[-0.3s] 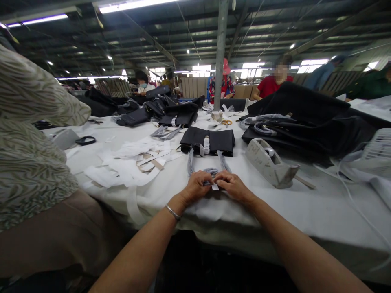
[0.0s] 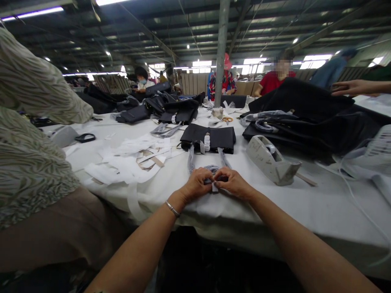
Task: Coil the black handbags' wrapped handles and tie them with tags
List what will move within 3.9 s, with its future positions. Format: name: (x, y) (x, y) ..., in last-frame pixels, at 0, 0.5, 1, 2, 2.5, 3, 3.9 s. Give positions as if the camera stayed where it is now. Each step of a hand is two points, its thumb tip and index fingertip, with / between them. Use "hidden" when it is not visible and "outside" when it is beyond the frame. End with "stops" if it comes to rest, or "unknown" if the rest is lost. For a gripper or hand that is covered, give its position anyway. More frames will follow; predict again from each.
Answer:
small white paper tag: (214, 186) (215, 187) (217, 183) (212, 179) stops
left hand: (213, 185)/(214, 183) (213, 185)/(213, 185) (215, 186)/(213, 183) (212, 182)/(212, 178) stops
right hand: (215, 183)/(214, 180) (218, 183)/(214, 180) (221, 187)/(215, 180) (270, 154)/(266, 150) (280, 156)/(284, 160) (290, 151)/(293, 155) (296, 171)/(302, 176)

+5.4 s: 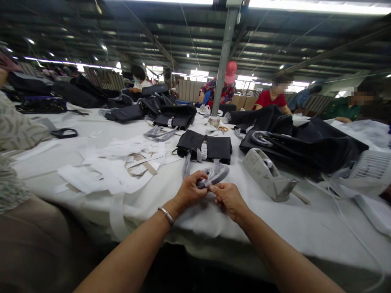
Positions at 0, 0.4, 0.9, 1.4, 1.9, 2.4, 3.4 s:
small white paper tag: (206, 183) (197, 173) (198, 172) (197, 172) (197, 171) (199, 173) (206, 181)
left hand: (206, 188)/(207, 180) (201, 177)/(194, 169) (201, 176)/(194, 169) (201, 175)/(193, 168) (201, 175)/(194, 168) (201, 177)/(197, 168) (209, 184)/(208, 174)
right hand: (207, 185)/(213, 192) (206, 177)/(211, 181) (205, 174)/(203, 182) (206, 175)/(203, 181) (209, 178)/(210, 183) (203, 172)/(206, 179) (207, 179)/(214, 176)

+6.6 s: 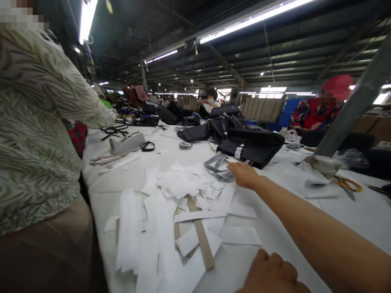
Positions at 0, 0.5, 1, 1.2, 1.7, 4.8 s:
black handbag with wrapped handles: (250, 147) (253, 142) (272, 155) (311, 200) outside outside
left hand: outside (296, 286)/(286, 281) outside (269, 239)/(274, 249) unknown
right hand: (241, 176)/(231, 171) (255, 147)/(252, 145) (375, 133)/(363, 130) outside unknown

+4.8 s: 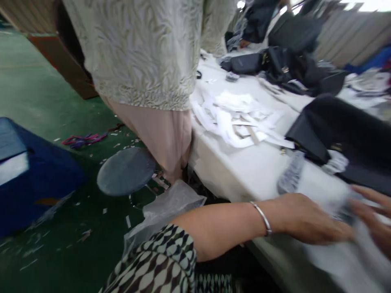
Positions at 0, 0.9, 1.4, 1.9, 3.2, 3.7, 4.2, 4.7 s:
black handbag with wrapped handles: (345, 142) outside outside outside outside outside outside outside
right hand: (270, 179)/(269, 172) (380, 213)/(359, 196) (346, 236)/(325, 207) (345, 232)/(335, 211) (336, 208)/(343, 214) (352, 217)/(342, 215) (363, 226)/(363, 236) (319, 231)/(320, 220)

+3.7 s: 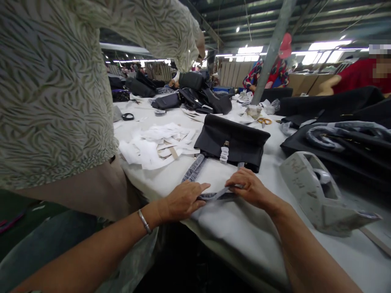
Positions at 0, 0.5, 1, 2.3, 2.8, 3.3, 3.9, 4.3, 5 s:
black handbag with wrapped handles: (230, 144) (230, 148) (234, 145) (231, 141) (241, 134) (244, 137) (247, 135) (251, 138) (250, 138)
left hand: (204, 204)/(210, 189) (208, 210)/(213, 199) (197, 199)/(197, 201) (219, 207)/(214, 205) (227, 190)/(221, 189) (231, 198)/(219, 186) (224, 192)/(223, 186) (224, 190)/(217, 187) (226, 188)/(220, 187)
right hand: (229, 188)/(226, 189) (230, 191)/(237, 197) (217, 208)/(218, 199) (227, 159)/(217, 147) (237, 142)/(233, 139) (235, 147)/(234, 139) (229, 182)/(227, 182) (230, 187)/(228, 184) (240, 188)/(239, 189)

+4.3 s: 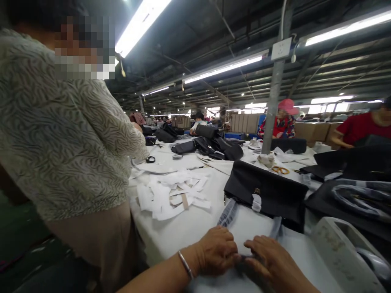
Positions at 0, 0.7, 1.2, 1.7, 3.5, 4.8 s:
left hand: (241, 263)/(232, 257) (242, 260)/(235, 257) (244, 271)/(235, 262) (216, 222)/(220, 218) (225, 222)/(225, 225) (238, 252)/(252, 247)
right hand: (247, 260)/(245, 254) (261, 264)/(260, 266) (254, 266)/(261, 271) (255, 264)/(257, 265) (257, 269)/(255, 252) (266, 281)/(254, 252)

